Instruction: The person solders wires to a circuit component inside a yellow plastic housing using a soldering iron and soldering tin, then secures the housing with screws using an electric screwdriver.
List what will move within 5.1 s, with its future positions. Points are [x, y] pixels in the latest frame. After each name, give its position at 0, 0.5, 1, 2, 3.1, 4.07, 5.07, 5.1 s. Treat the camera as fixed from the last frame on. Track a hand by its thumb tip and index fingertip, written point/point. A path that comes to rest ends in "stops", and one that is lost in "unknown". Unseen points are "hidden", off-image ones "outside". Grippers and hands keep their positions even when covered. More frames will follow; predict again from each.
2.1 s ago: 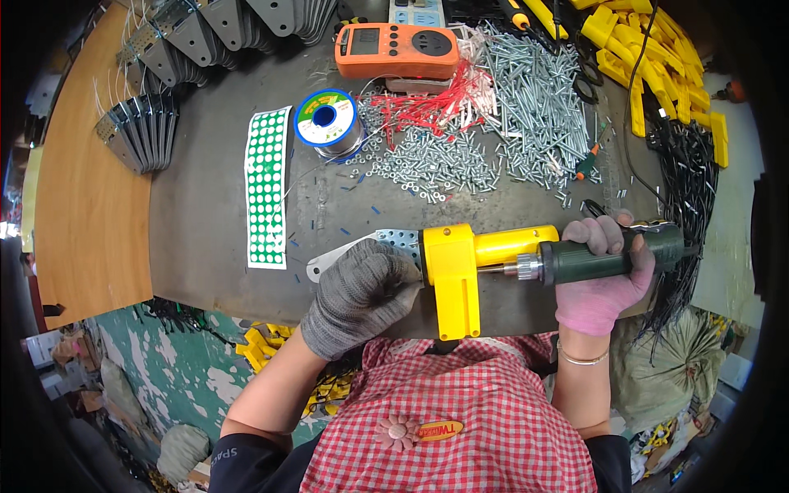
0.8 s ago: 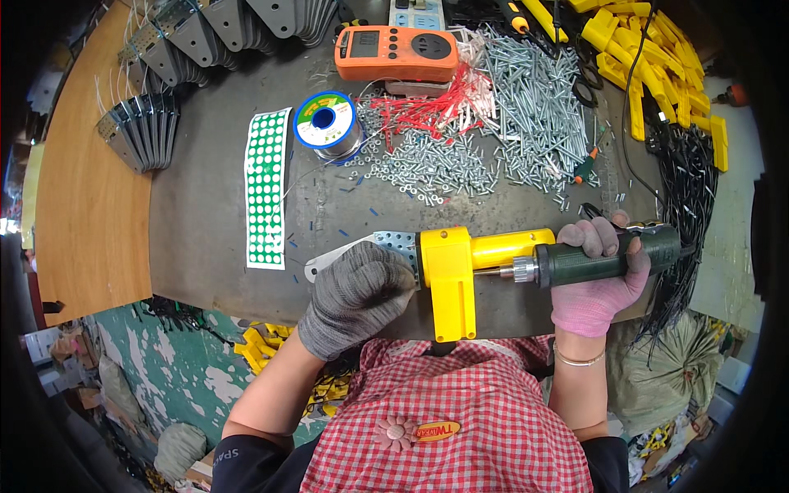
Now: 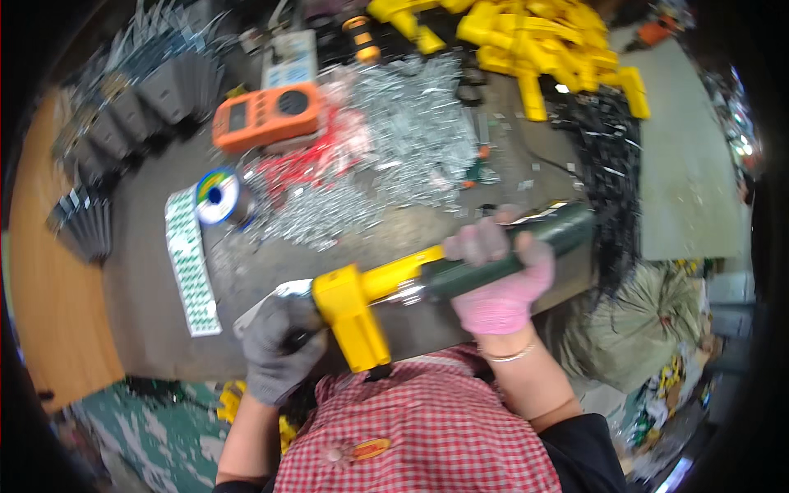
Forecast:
dark green electric screwdriver: [496, 258] [598, 192] [578, 215] stops
assembled yellow heating tool with cord: [345, 302] [341, 298] [295, 340] [222, 326] [222, 326] [253, 328] [343, 454] [346, 448]
sheet of green dot stickers: [190, 263] [190, 263] [190, 263] [184, 242] [149, 253] [176, 168] hidden hidden
left hand: [321, 332]/[316, 327] [358, 352]/[374, 342] [273, 401]/[272, 396] [178, 251]/[163, 247] [189, 284]/[177, 271] [253, 225]/[187, 178] [320, 457]/[315, 452] [330, 447]/[326, 443]
right hand: [534, 237]/[512, 219] [589, 215]/[602, 184] [492, 247]/[492, 230] [249, 203]/[237, 177] [191, 280]/[182, 270] [290, 78]/[300, 61] [497, 77]/[492, 66] [501, 75]/[496, 63]

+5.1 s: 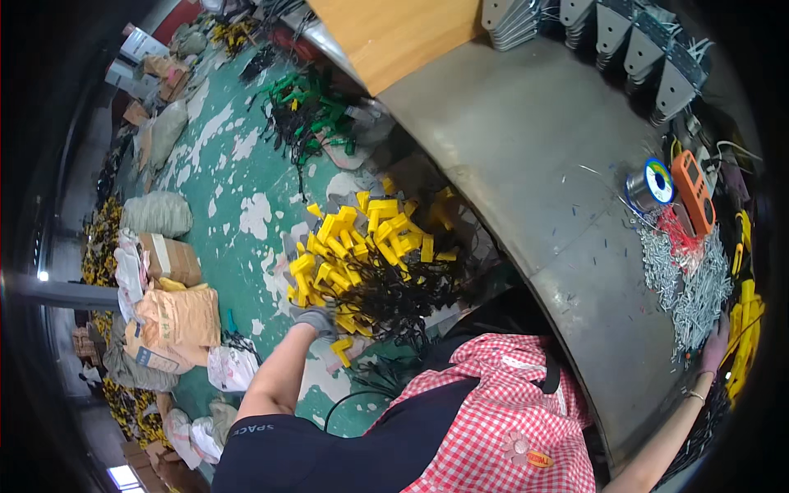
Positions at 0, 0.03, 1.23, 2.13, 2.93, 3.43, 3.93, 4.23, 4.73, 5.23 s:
grey metal heating plate with wires: hidden hidden [594, 115] [614, 320] [596, 319] [650, 341] stops
yellow plastic housing half: [743, 234] [743, 234] [743, 234] [743, 234] [748, 242] [725, 347] [659, 299] [663, 304] [666, 308] [662, 279]
long silver screws: hidden hidden hidden hidden hidden hidden hidden [654, 344] [681, 335] hidden
left hand: [328, 328]/[329, 320] [344, 334]/[344, 327] [609, 134]/[593, 111] [637, 357]/[648, 342] [604, 373]/[622, 359] [645, 380]/[691, 336] [635, 306]/[643, 283] [639, 311]/[651, 284] [638, 314]/[651, 291] [638, 295]/[650, 263]
right hand: [721, 322]/[725, 313] [722, 324]/[727, 315] [673, 371]/[684, 355] [653, 381]/[655, 376] [736, 271]/[740, 271] [707, 367]/[716, 366] [677, 347]/[678, 352] [653, 360]/[655, 354] [674, 344]/[680, 333] [657, 311]/[654, 313]

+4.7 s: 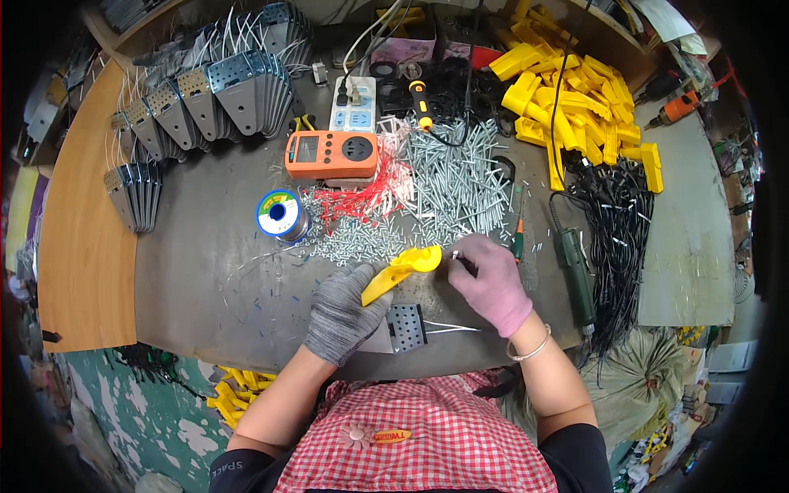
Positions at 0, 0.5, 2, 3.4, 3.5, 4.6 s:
dark green electric screwdriver: [577, 277] [577, 277] [577, 277] [577, 277] [577, 277] [569, 255]
grey metal heating plate with wires: [392, 330] [392, 330] [392, 330] [373, 334] [373, 336] [361, 333]
yellow plastic housing half: [399, 272] [368, 263] [413, 263] [442, 307] [443, 308] [425, 310]
long silver screws: [455, 255] hidden [428, 273] hidden hidden hidden
left hand: [390, 296]/[381, 269] [369, 290]/[353, 259] [409, 295]/[390, 266] [424, 349]/[425, 280] [424, 352]/[426, 283] [405, 352]/[417, 293]
right hand: [456, 268]/[452, 255] [415, 263]/[417, 263] [414, 280]/[424, 268] [473, 332]/[468, 306] [474, 333]/[469, 308] [563, 265]/[586, 242]

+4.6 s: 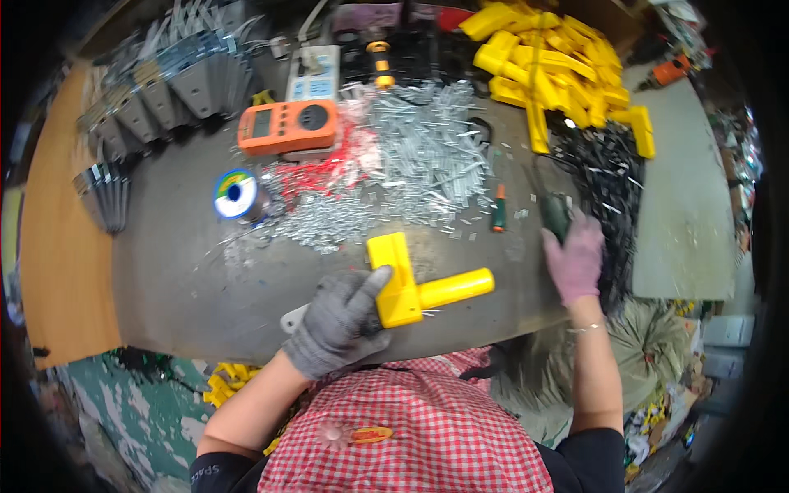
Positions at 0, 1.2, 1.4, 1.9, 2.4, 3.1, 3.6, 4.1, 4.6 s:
dark green electric screwdriver: [557, 222] [509, 248] [510, 249] [506, 247] [507, 249] [504, 250] [504, 252] [503, 249] [514, 251]
yellow plastic housing half: [401, 287] [391, 286] [394, 287] [388, 288] stops
left hand: [383, 334]/[388, 269] [375, 329]/[377, 268] [380, 332]/[381, 268] [326, 253]/[320, 246] [301, 274]/[301, 265] [342, 304]/[338, 295] [350, 308]/[346, 298] [351, 310]/[348, 298] [314, 251]/[310, 246]
right hand: [551, 232]/[575, 208] [545, 228]/[527, 209] [552, 231]/[531, 210] [546, 229]/[525, 207] [547, 229]/[525, 207] [547, 229]/[525, 208] [545, 230]/[527, 213] [544, 229]/[527, 213] [560, 233]/[538, 213]

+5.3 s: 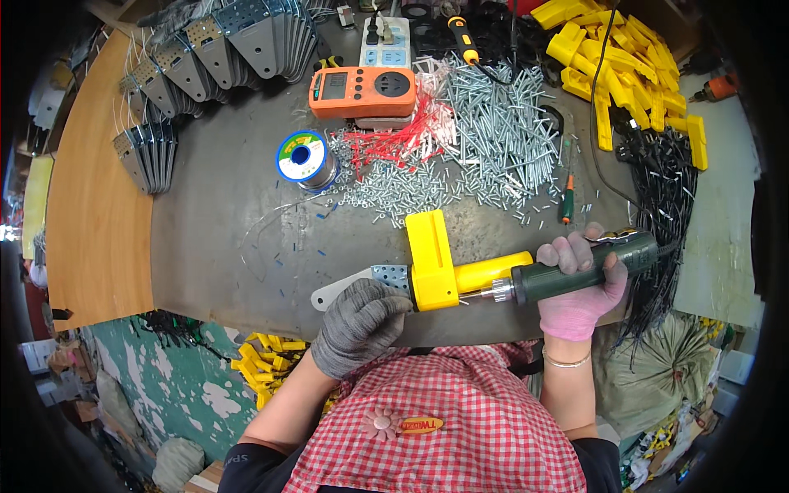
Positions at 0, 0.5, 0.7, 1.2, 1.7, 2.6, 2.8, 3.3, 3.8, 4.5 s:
dark green electric screwdriver: [574, 271] [574, 274] [570, 272] [569, 274] [571, 272] [605, 158] stops
grey metal heating plate with wires: [365, 286] [364, 285] [361, 286] [362, 286] [363, 285] [380, 283] [373, 294] [393, 284] [420, 301] [464, 329]
yellow plastic housing half: [435, 269] [435, 270] [432, 269] [436, 270] [434, 270] [434, 293] [431, 305] [453, 299] [511, 337] [511, 337]
black power cord: hidden hidden hidden hidden hidden hidden hidden [702, 208] [721, 224] [650, 247]
left hand: [398, 312]/[405, 301] [400, 319]/[405, 305] [399, 316]/[404, 308] [405, 319]/[410, 304] [404, 312]/[407, 305] [370, 304]/[366, 289] [381, 335]/[370, 307] [408, 317]/[389, 278] [671, 257]/[670, 200] [633, 252]/[636, 242]
right hand: [619, 259]/[598, 234] [615, 264]/[599, 240] [610, 260]/[592, 234] [615, 261]/[597, 239] [616, 261]/[597, 239] [604, 180]/[619, 160] [676, 211]/[684, 212] [709, 194]/[701, 196] [728, 227]/[717, 225] [648, 263]/[646, 259]

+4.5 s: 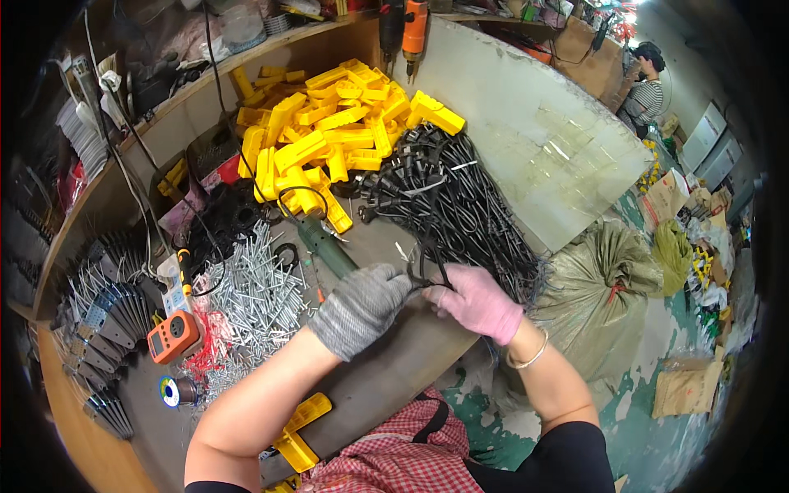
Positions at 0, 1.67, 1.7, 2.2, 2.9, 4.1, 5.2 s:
black power cord: [423, 276] [380, 279] [376, 281] [380, 291] [362, 310] [358, 339] [394, 223]
left hand: [406, 298]/[405, 286] [383, 279]/[384, 277] [384, 282]/[387, 281] [377, 303]/[383, 301] [382, 318]/[383, 313] [332, 344]/[345, 339] [380, 240]/[385, 243]
right hand: [426, 294]/[431, 286] [404, 289]/[409, 291] [387, 299]/[396, 296] [391, 300]/[405, 298] [391, 327]/[384, 297] [373, 321]/[363, 311] [436, 164]/[431, 144]

